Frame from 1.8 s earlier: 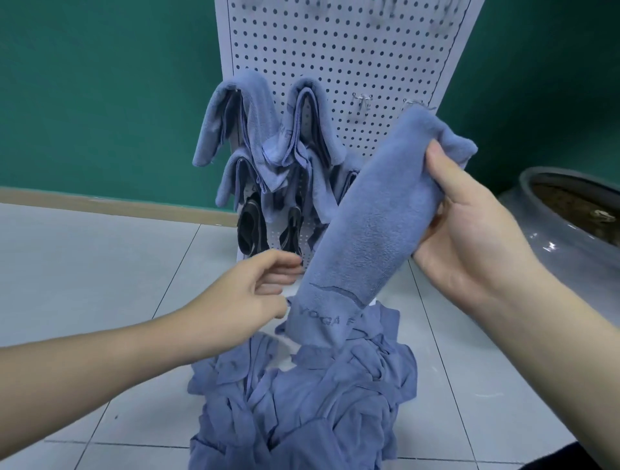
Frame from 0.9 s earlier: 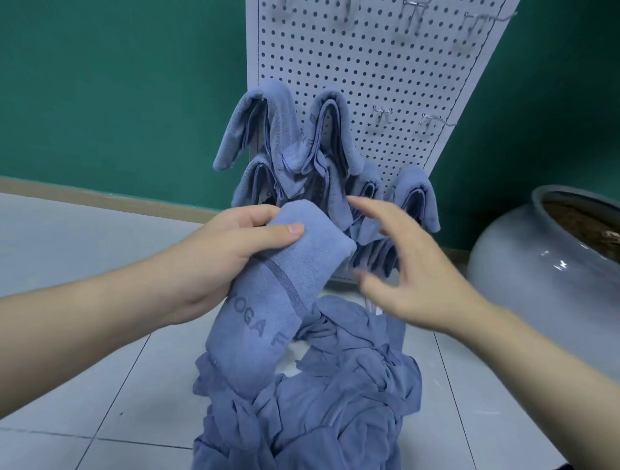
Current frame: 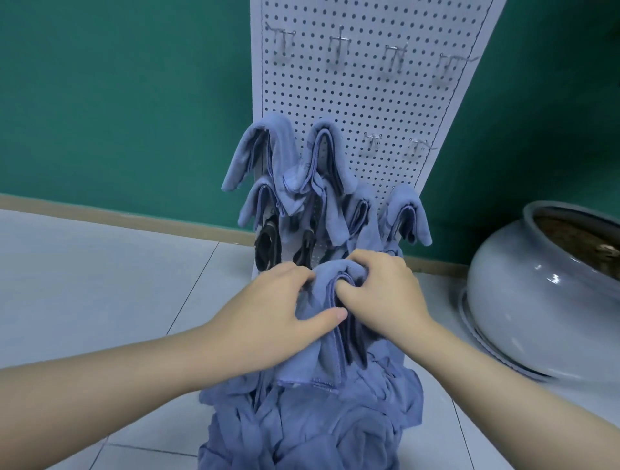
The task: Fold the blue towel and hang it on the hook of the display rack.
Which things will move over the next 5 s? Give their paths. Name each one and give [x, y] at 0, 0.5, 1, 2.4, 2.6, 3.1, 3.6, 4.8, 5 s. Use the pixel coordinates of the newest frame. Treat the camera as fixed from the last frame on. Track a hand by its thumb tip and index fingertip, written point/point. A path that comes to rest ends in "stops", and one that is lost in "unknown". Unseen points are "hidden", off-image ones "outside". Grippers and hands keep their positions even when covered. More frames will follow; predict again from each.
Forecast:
blue towel: [327, 300] [372, 248] [389, 133] [366, 183] [374, 173] stops
blue towel: hidden hidden hidden hidden hidden hidden [312, 469] [282, 323] [272, 298]
left hand: [346, 312]/[324, 296] [347, 247]/[340, 258] [365, 131]/[370, 140] [350, 216]/[349, 212] [327, 246]/[333, 245] [274, 352]/[278, 335] [308, 456]/[306, 440] [296, 209]/[273, 225] [272, 173]/[254, 192]
right hand: [344, 283]/[354, 285] [388, 255]/[399, 271] [419, 140]/[408, 149] [379, 196]/[366, 189] [375, 241]/[376, 228] [339, 390]/[330, 377] [320, 454]/[318, 441] [308, 316]/[305, 315] [327, 287]/[312, 297]

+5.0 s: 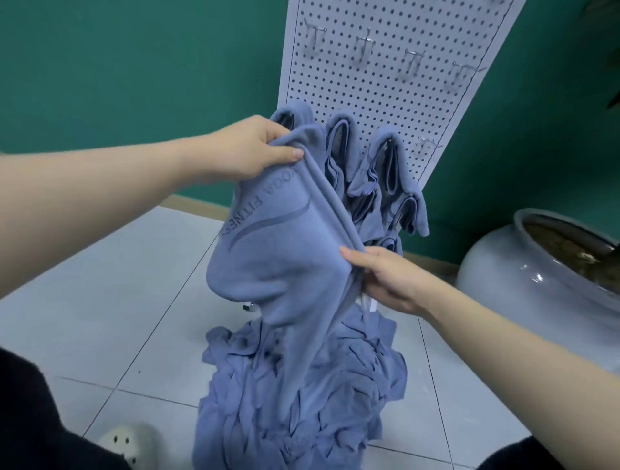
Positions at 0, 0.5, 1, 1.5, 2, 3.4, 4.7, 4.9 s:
blue towel: [291, 257] [292, 270] [296, 274] [333, 270] [335, 263] [320, 262] [309, 259] [307, 259]
left hand: [303, 149]/[284, 164] [255, 171]/[248, 186] [254, 198]/[246, 204] [292, 255]/[290, 266] [311, 267]/[320, 262] [278, 206]/[287, 215] [248, 198]/[234, 217] [248, 195]/[240, 213]
right hand: [338, 253]/[323, 262] [331, 313]/[324, 311] [324, 274]/[309, 271] [358, 229]/[345, 218] [358, 227]/[334, 217] [373, 227]/[358, 226] [387, 246]/[397, 249] [387, 242]/[392, 249]

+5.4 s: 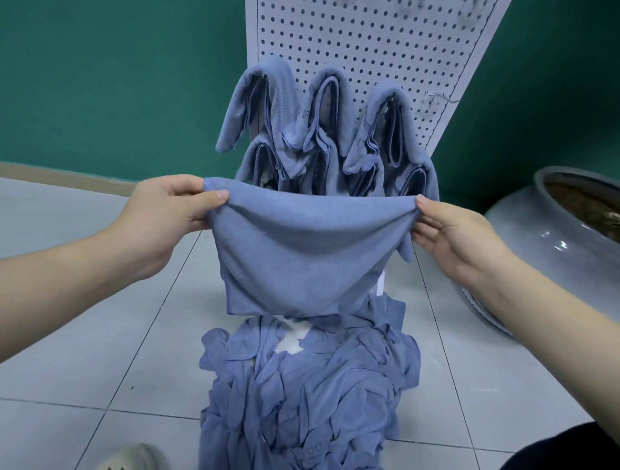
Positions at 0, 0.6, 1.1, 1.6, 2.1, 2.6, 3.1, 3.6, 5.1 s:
blue towel: [305, 247] [300, 284] [314, 294] [315, 300] [325, 292] [332, 283] [330, 264] [331, 283] [345, 233]
left hand: [224, 194]/[226, 196] [228, 237]/[219, 237] [311, 251]/[299, 258] [313, 269]/[350, 249] [306, 280]/[303, 262] [297, 293]/[293, 299] [316, 223]/[282, 237] [293, 203]/[290, 198] [315, 242]/[350, 217]
right hand: [414, 201]/[408, 203] [373, 246]/[372, 249] [335, 238]/[332, 246] [332, 250]/[327, 240] [357, 228]/[343, 229] [375, 218]/[356, 220] [395, 199]/[380, 206] [352, 227]/[333, 228] [365, 210]/[356, 235]

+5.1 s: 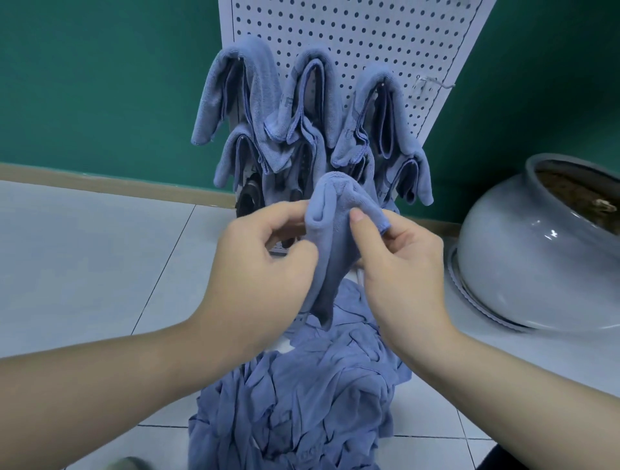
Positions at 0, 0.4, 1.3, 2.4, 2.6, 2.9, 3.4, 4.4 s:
blue towel: [334, 237] [325, 252] [322, 254] [364, 232] [335, 259] [305, 263] [284, 275] [331, 251]
left hand: [301, 250]/[340, 220] [339, 240]/[317, 208] [330, 296]/[335, 288] [336, 299]/[344, 254] [330, 273]/[331, 256] [304, 246]/[314, 240] [292, 255]/[308, 245] [349, 274]/[318, 239]
right hand: [355, 211]/[347, 238] [352, 212]/[335, 244] [322, 222]/[308, 206] [396, 173]/[369, 173] [382, 190]/[370, 196] [364, 216]/[360, 233] [306, 285]/[316, 204] [354, 252]/[334, 234]

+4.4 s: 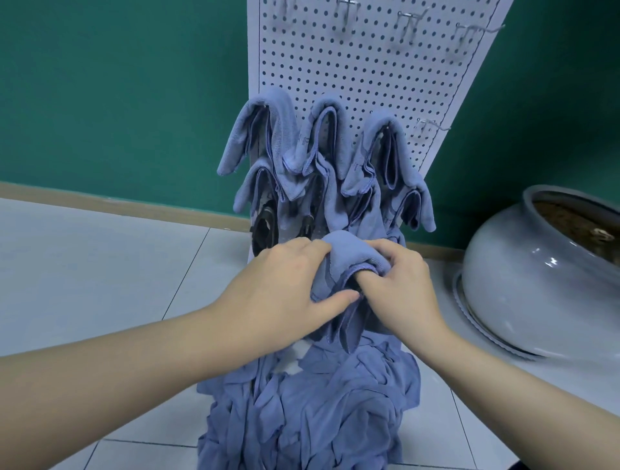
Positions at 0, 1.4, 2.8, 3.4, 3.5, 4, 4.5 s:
blue towel: [344, 271] [457, 127] [438, 151] [432, 160] stops
left hand: [361, 291]/[332, 260] [420, 123]/[423, 137] [415, 150]/[423, 160] [409, 185]/[416, 187] [395, 200]/[404, 203] [307, 292]/[310, 288] [288, 399]/[287, 405]
right hand: [363, 273]/[346, 256] [475, 135]/[472, 113] [447, 156]/[447, 159] [429, 192]/[427, 168] [424, 203]/[432, 181] [371, 308]/[367, 323] [341, 409]/[336, 387]

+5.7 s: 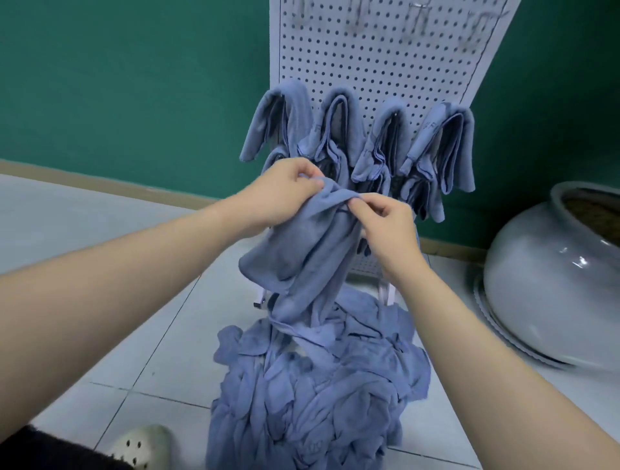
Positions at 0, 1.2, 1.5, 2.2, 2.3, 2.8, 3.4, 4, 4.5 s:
blue towel: [308, 257] [292, 301] [293, 291] [337, 263] [340, 261] [339, 244] [312, 254] [306, 243] [308, 250]
left hand: [322, 182]/[324, 190] [271, 280]/[251, 273] [263, 251]/[254, 251] [301, 240]/[279, 268] [300, 232]/[288, 274] [303, 230]/[315, 235] [277, 196]/[294, 200] [245, 167]/[258, 175] [254, 187]/[260, 193]
right hand: [350, 200]/[341, 208] [323, 299]/[347, 313] [326, 302]/[348, 312] [357, 223]/[340, 226] [363, 217]/[344, 219] [368, 210]/[347, 203] [363, 217]/[348, 223] [379, 223]/[366, 218] [395, 221]/[389, 221]

